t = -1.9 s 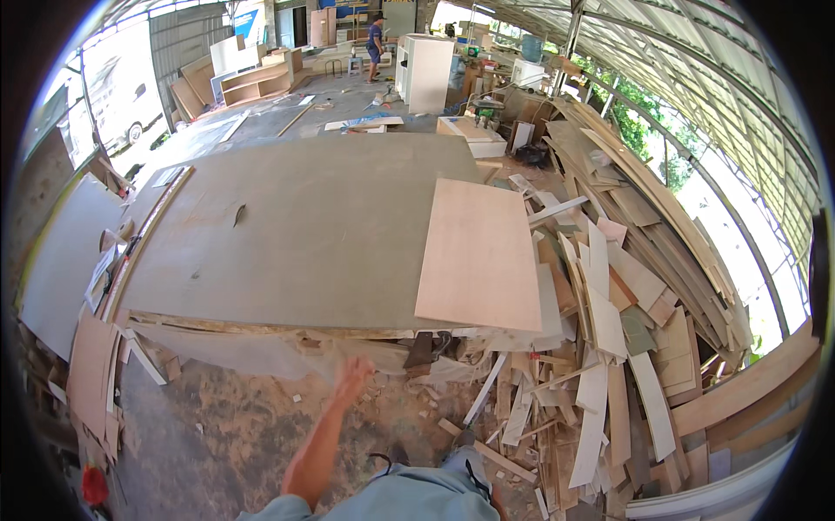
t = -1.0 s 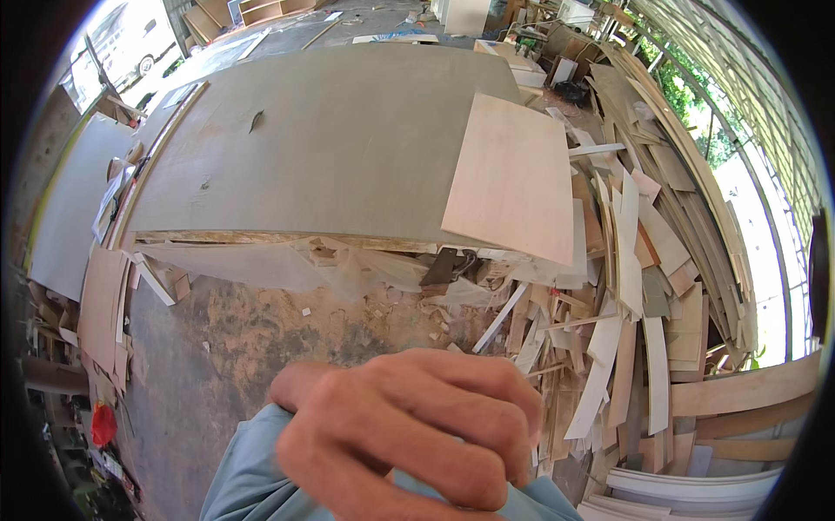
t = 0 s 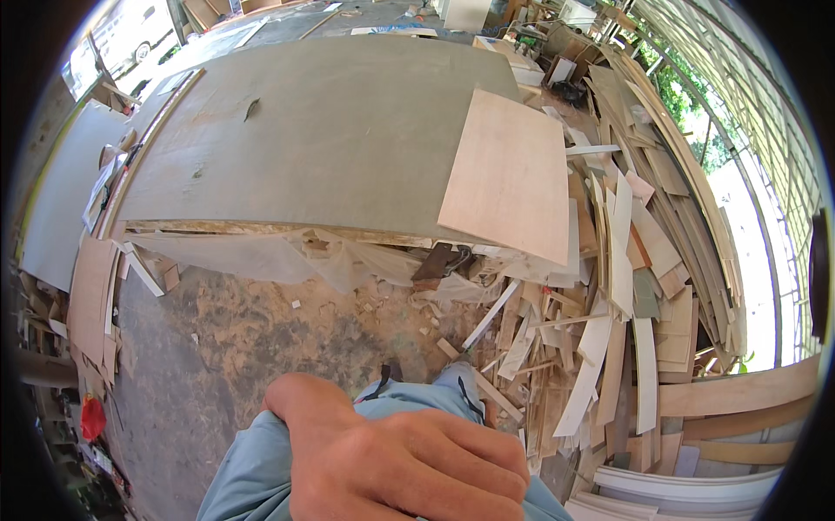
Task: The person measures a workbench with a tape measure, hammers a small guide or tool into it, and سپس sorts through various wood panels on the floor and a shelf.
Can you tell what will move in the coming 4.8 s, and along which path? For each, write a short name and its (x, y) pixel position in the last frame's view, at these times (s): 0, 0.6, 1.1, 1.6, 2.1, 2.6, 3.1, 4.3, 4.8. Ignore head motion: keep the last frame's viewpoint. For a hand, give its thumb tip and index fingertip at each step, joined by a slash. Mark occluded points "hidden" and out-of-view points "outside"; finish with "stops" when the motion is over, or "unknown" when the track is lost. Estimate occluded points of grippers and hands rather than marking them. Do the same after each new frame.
left hand: outside (406, 306)/(411, 310) (340, 404)/(338, 405) (349, 385)/(346, 388) (350, 390)/(351, 390) (349, 392)/(351, 394) (358, 390)/(355, 390) stops

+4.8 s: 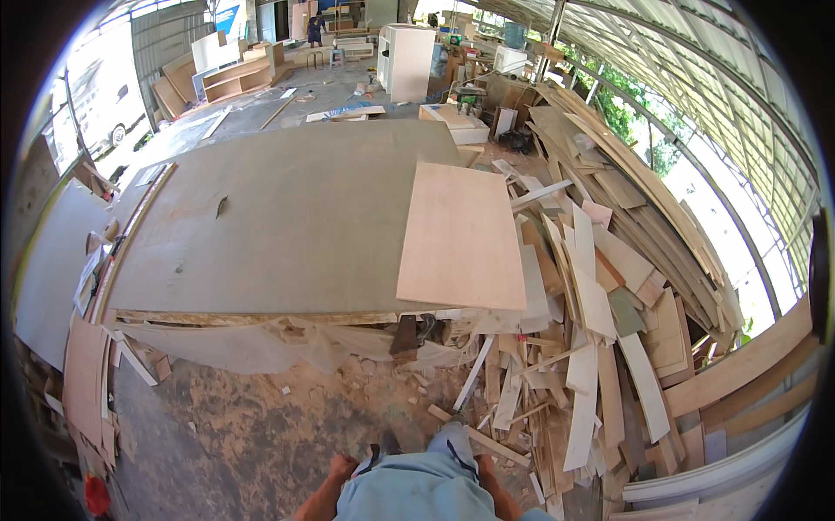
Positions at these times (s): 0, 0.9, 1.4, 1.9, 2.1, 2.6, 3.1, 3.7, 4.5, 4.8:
left hand: (357, 465)/(356, 465) (353, 462)/(349, 461) (349, 462)/(347, 462) (349, 462)/(348, 460) (351, 462)/(349, 460) (348, 467)/(347, 465) (348, 464)/(346, 463) (349, 460)/(347, 461) (349, 456)/(346, 460) (348, 429)/(344, 430)
right hand: (470, 459)/(471, 458) (464, 452)/(465, 453) (464, 452)/(466, 454) (464, 452)/(466, 454) (465, 452)/(467, 454) (463, 454)/(465, 455) (462, 453)/(464, 456) (464, 452)/(466, 455) (464, 448)/(466, 448) (464, 425)/(466, 426)

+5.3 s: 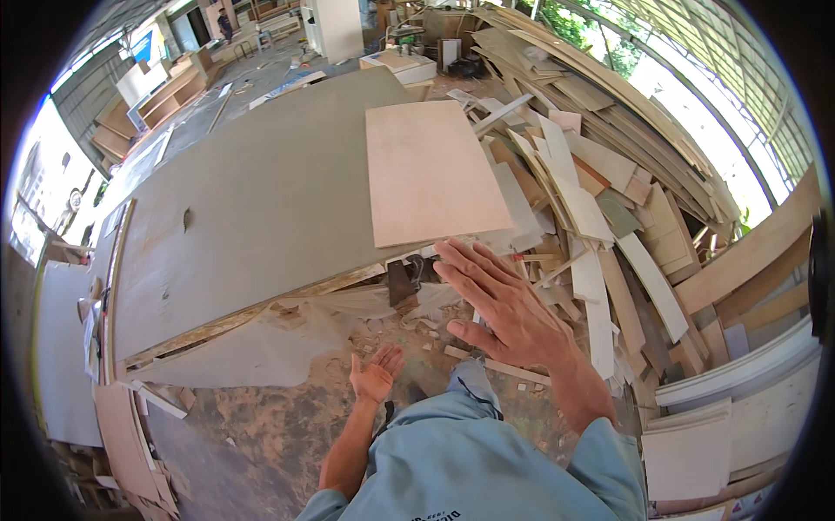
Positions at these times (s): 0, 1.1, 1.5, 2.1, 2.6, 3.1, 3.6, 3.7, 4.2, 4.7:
squarish cream-white wood panel: (586, 215) (586, 215) (586, 215) (586, 215) (586, 215) (586, 215) (584, 215) (590, 210) (611, 215) (587, 206)
left hand: (353, 355)/(388, 347) (373, 423)/(376, 426) (451, 284)/(449, 282) (481, 212)/(460, 196) stops
right hand: (459, 326)/(454, 265) (516, 388)/(517, 388) (522, 391)/(520, 393) (562, 270)/(562, 265) (526, 88)/(524, 64) (577, 245)/(582, 246) (585, 244)/(581, 246) (608, 238)/(603, 240) (640, 242)/(634, 242) (613, 231)/(610, 231)

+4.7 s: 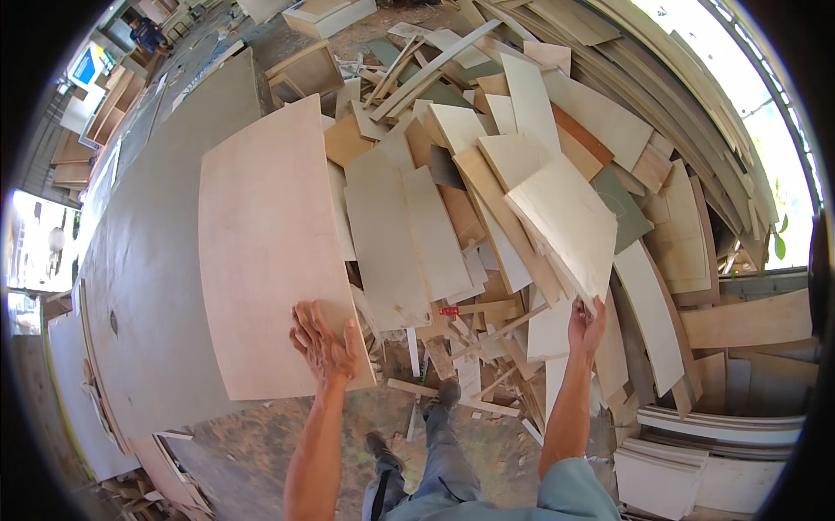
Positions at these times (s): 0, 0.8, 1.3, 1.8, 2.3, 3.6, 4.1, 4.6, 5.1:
squarish cream-white wood panel: (568, 228) (548, 170) (572, 190) stops
stained grey-beige panel: (386, 245) (386, 245) (386, 245) (382, 240) (356, 257) (356, 251) (356, 251) hidden hidden
left hand: (350, 323)/(313, 302) (353, 323)/(315, 301) (353, 323)/(314, 302) (354, 324)/(316, 303) (352, 323)/(313, 303) (349, 316)/(316, 296) (350, 330)/(323, 300) (348, 458)/(345, 457) (346, 508)/(342, 506)
right hand: (598, 296)/(594, 290) (605, 240)/(598, 236) (460, 286)/(477, 273) (395, 305)/(408, 297) (359, 327)/(365, 313) (454, 295)/(457, 289) (496, 468)/(497, 470) outside outside

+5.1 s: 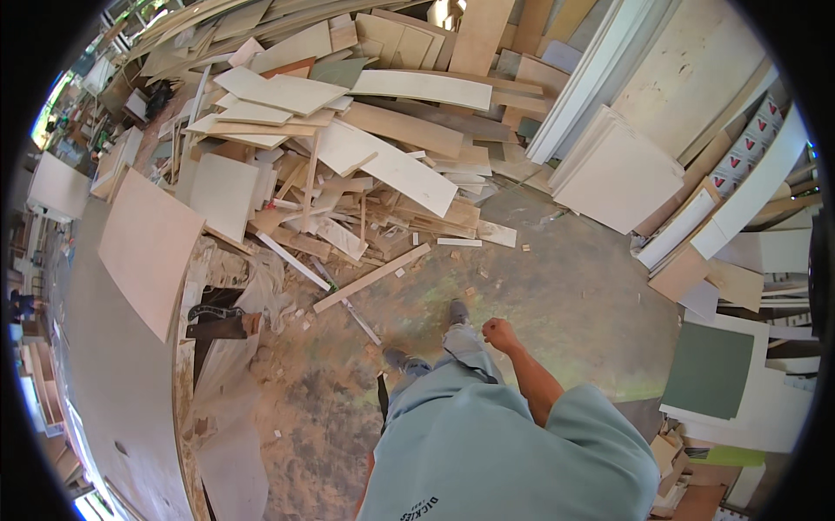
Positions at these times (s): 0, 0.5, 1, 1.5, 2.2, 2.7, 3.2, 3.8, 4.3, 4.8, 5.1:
left hand: (387, 443)/(382, 445) (343, 298)/(346, 304) (435, 275)/(430, 279) (504, 217)/(500, 220) (615, 220)/(610, 220) (668, 219)/(664, 219) (691, 195)/(691, 190) (690, 195)/(693, 188) (696, 213)/(692, 212) (704, 220)/(704, 216) (704, 215)/(704, 212)
right hand: (484, 330)/(484, 332) (535, 346)/(533, 347) (571, 302)/(567, 305) (542, 340)/(539, 339) (572, 335)/(567, 337) (648, 346)/(645, 351) (644, 296)/(642, 295) (668, 300)/(664, 301) (672, 311)/(669, 310) stops

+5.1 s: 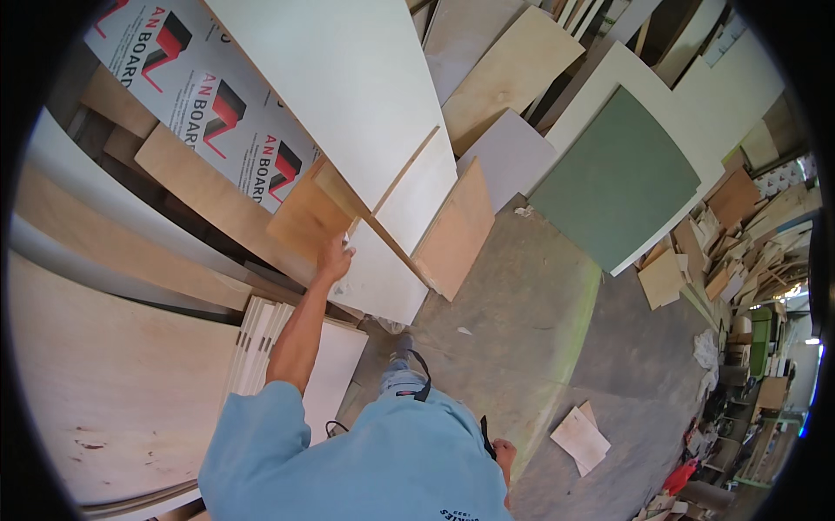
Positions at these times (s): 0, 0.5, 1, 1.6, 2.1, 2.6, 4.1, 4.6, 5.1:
narrow white board with chipped edge: (378, 277) (398, 284) (440, 312) (449, 313) (442, 314) (443, 315) (326, 472) (326, 472) hidden
golden-tan plywood board: (311, 219) (311, 219) (333, 239) (343, 233) (337, 267) (340, 242) (307, 190) (307, 190) hidden
left hand: (354, 250)/(348, 241) (406, 262)/(405, 260) (340, 196)/(327, 177) (320, 209)/(301, 195) (302, 322)/(285, 315) (308, 259)/(290, 249) (469, 464)/(476, 463) outside outside
right hand: (497, 442)/(494, 441) (481, 373)/(486, 369) (460, 310)/(471, 299) (472, 317)/(481, 308) (467, 307)/(478, 295) (476, 309)/(483, 299) (439, 356)/(436, 352) (309, 493)/(311, 491) (310, 493)/(310, 488)

